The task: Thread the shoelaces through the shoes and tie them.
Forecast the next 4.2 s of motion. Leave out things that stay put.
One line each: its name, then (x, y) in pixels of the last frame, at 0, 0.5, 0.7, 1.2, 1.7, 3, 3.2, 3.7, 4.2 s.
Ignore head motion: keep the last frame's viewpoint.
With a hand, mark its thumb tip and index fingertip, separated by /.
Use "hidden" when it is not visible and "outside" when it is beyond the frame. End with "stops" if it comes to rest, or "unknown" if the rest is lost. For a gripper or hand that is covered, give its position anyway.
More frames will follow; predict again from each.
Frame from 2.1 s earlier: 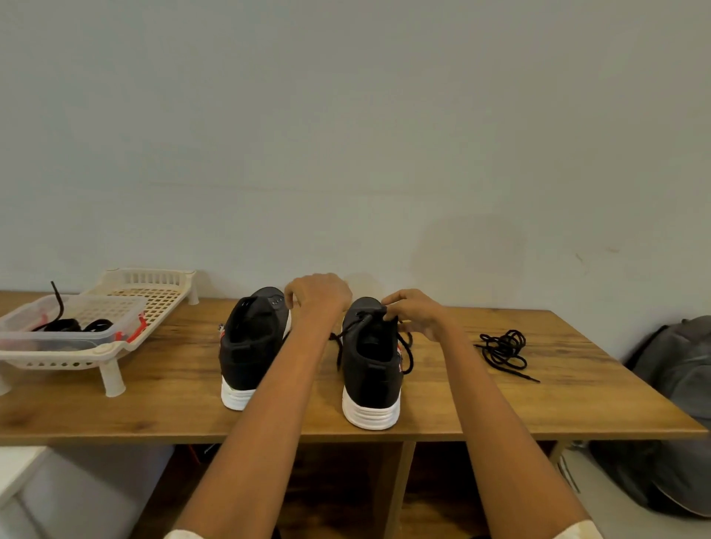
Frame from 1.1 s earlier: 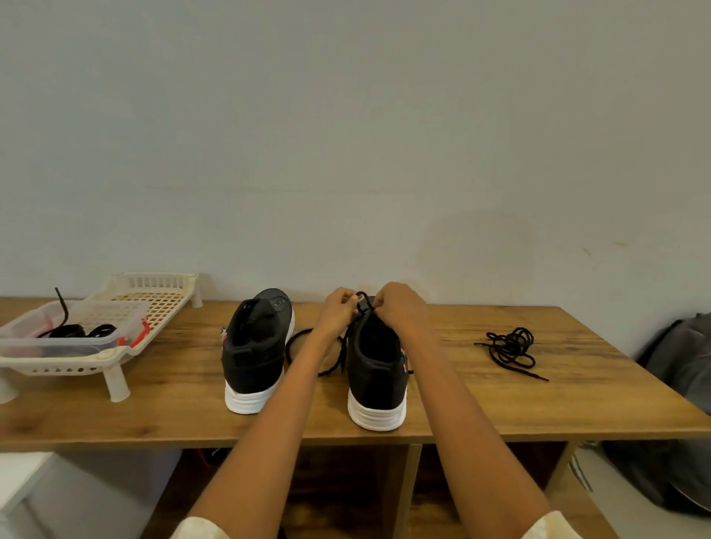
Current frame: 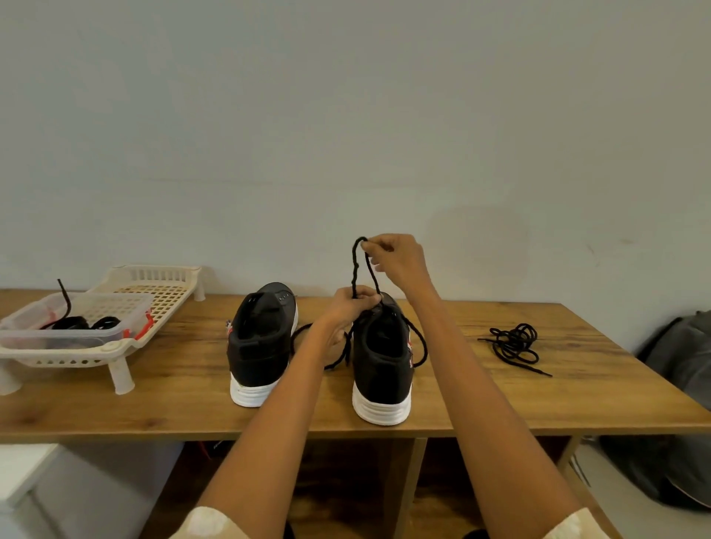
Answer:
black shoelace: (362, 267) (347, 273) (350, 259) (343, 314) (350, 331) (376, 270) (392, 248) (375, 279) (408, 319)
left hand: (378, 295)/(380, 298) (383, 295)/(388, 290) (385, 289)/(388, 292) (353, 295)/(349, 301) (376, 301)/(383, 298) (366, 282)/(376, 308) (364, 295)/(368, 305) (364, 254)/(372, 266) (370, 303)/(366, 306)
right hand: (364, 241)/(364, 245) (373, 268)/(372, 268) (368, 238)/(367, 238) (393, 310)/(383, 314) (395, 300)/(394, 299) (385, 246)/(380, 255) (413, 224)/(404, 225) (370, 263)/(367, 273) (414, 303)/(408, 311)

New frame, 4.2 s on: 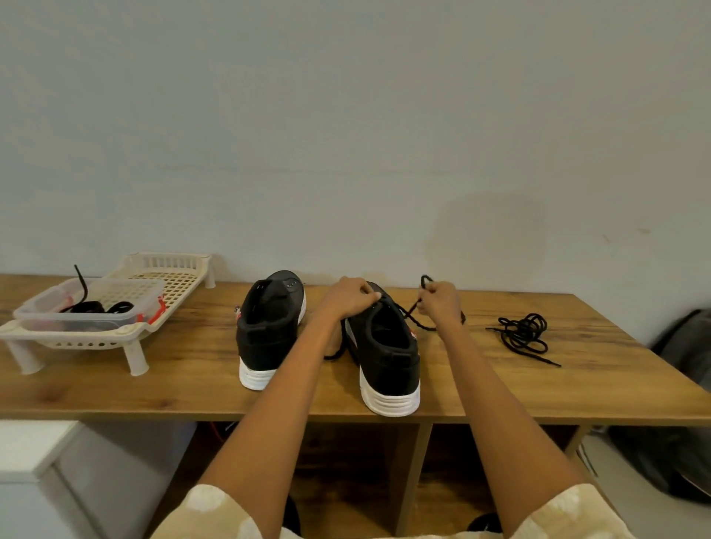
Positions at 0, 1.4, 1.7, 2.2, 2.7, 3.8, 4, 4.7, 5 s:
black shoelace: (416, 308) (367, 286) (363, 291) (366, 279) (349, 286) (368, 268) (359, 267) (366, 259) (350, 269)
left hand: (377, 291)/(374, 295) (376, 284)/(378, 292) (353, 273)/(361, 276) (370, 271)/(381, 278) (348, 279)/(354, 273) (383, 278)/(386, 284) (371, 278)/(376, 280) (382, 287)/(384, 285) (358, 282)/(361, 282)
right hand: (421, 291)/(416, 300) (369, 273)/(366, 272) (377, 289)/(376, 291) (377, 278)/(379, 288) (373, 295)/(376, 297) (381, 246)/(381, 248) (376, 253)/(378, 253) (376, 243)/(376, 249) (375, 255)/(371, 264)

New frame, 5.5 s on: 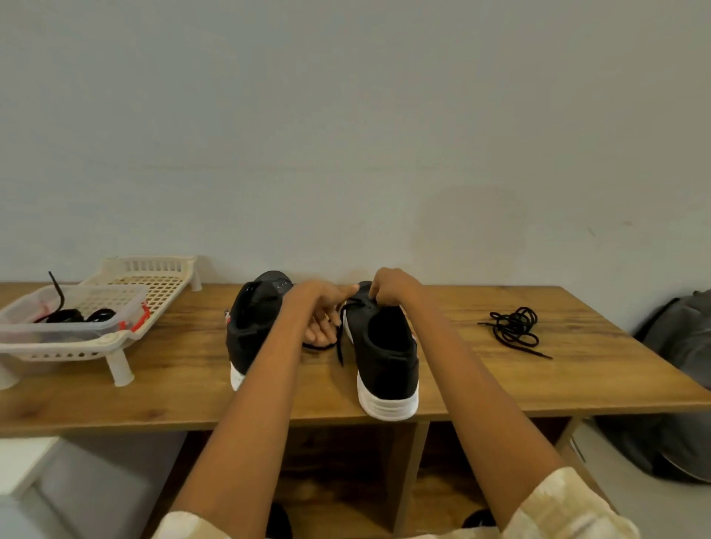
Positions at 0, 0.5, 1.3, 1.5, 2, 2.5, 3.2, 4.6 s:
black shoelace: (339, 322) (341, 318) (338, 329) (336, 329) (361, 284) (366, 279) (381, 284) (366, 297)
left hand: (357, 283)/(335, 326) (372, 285)/(369, 294) (365, 293)/(358, 290) (358, 292)/(358, 284) (369, 261)/(369, 265) (358, 270)/(362, 273) (352, 281)/(358, 288) (322, 277)/(323, 266)
right hand: (381, 297)/(376, 296) (372, 285)/(388, 290) (374, 277)/(376, 284) (373, 279)/(379, 290) (383, 289)/(372, 285) (387, 274)/(391, 279) (399, 267)/(398, 271) (419, 288)/(404, 274)

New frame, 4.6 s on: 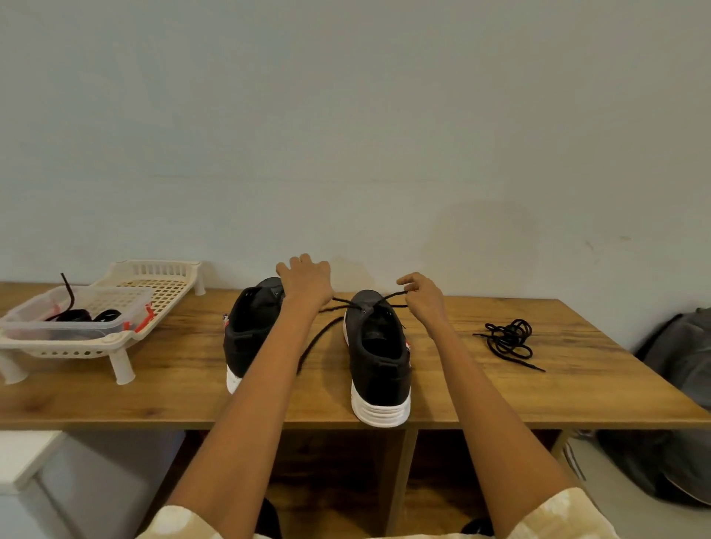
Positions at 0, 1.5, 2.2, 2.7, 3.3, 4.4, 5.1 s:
black shoelace: (361, 304) (327, 350) (356, 303) (402, 271) (371, 280) (338, 332) (382, 273)
left hand: (319, 284)/(321, 273) (352, 303)/(346, 307) (346, 299)/(342, 305) (359, 302)/(362, 305) (359, 293)/(361, 285) (332, 308)/(354, 300) (358, 289)/(352, 305)
right hand: (413, 297)/(399, 283) (366, 294)/(361, 302) (377, 278)/(368, 273) (422, 236)/(419, 235) (365, 290)/(359, 293) (367, 303)/(378, 295) (398, 255)/(395, 259)

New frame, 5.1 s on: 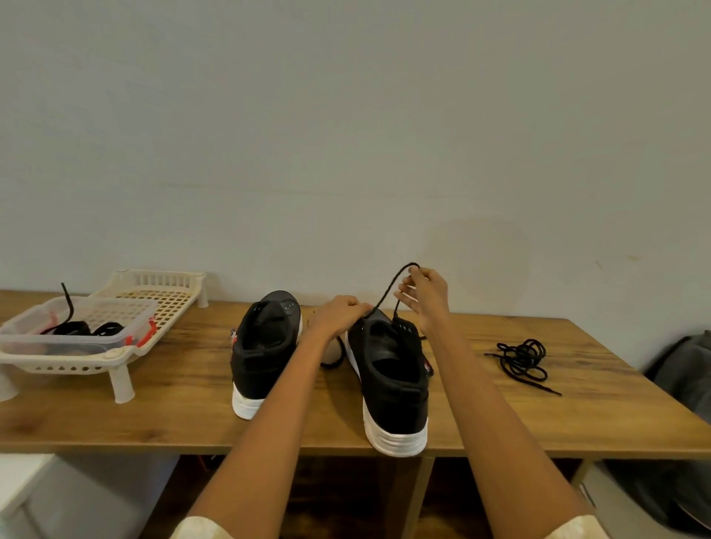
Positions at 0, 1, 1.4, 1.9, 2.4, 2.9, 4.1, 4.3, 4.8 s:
black shoelace: (394, 289) (383, 296) (412, 311) (372, 316) (422, 289) (422, 342) (431, 354) (427, 333) (408, 314)
left hand: (370, 305)/(363, 321) (359, 294)/(367, 310) (379, 311)/(368, 328) (357, 297)/(366, 315) (357, 293)/(368, 316) (372, 321)/(373, 327) (399, 316)/(394, 321) (395, 328)/(401, 322) (409, 272)/(404, 275)
right hand: (411, 271)/(408, 274) (384, 281)/(382, 292) (423, 265)/(418, 268) (376, 327)/(387, 336) (444, 279)/(443, 272) (424, 314)/(423, 300) (399, 331)/(402, 337) (427, 279)/(425, 284) (402, 321)/(395, 319)

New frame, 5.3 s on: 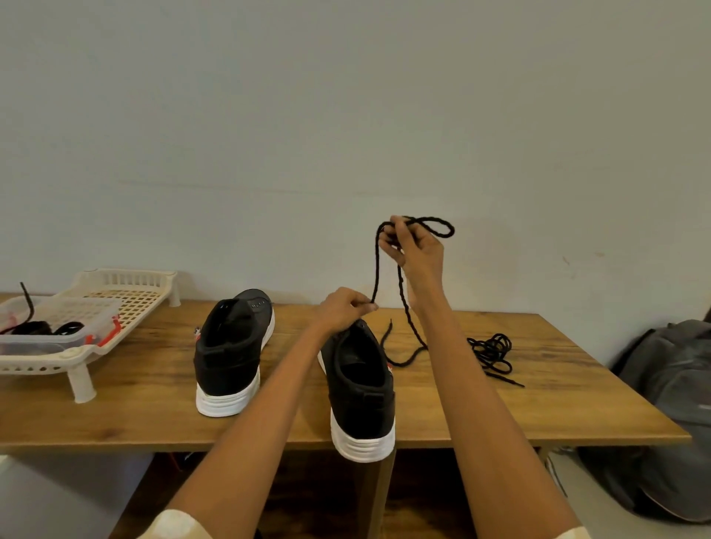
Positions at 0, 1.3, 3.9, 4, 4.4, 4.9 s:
black sneaker with white sole: (359, 387) (365, 365) (365, 365) (365, 365) (365, 365) (350, 394)
black shoelace: (405, 250) (387, 291) hidden (437, 323) (433, 328) (433, 328)
left hand: (377, 305)/(373, 306) (406, 298)/(401, 266) unknown
right hand: (396, 224)/(387, 224) (388, 263)/(384, 267) unknown

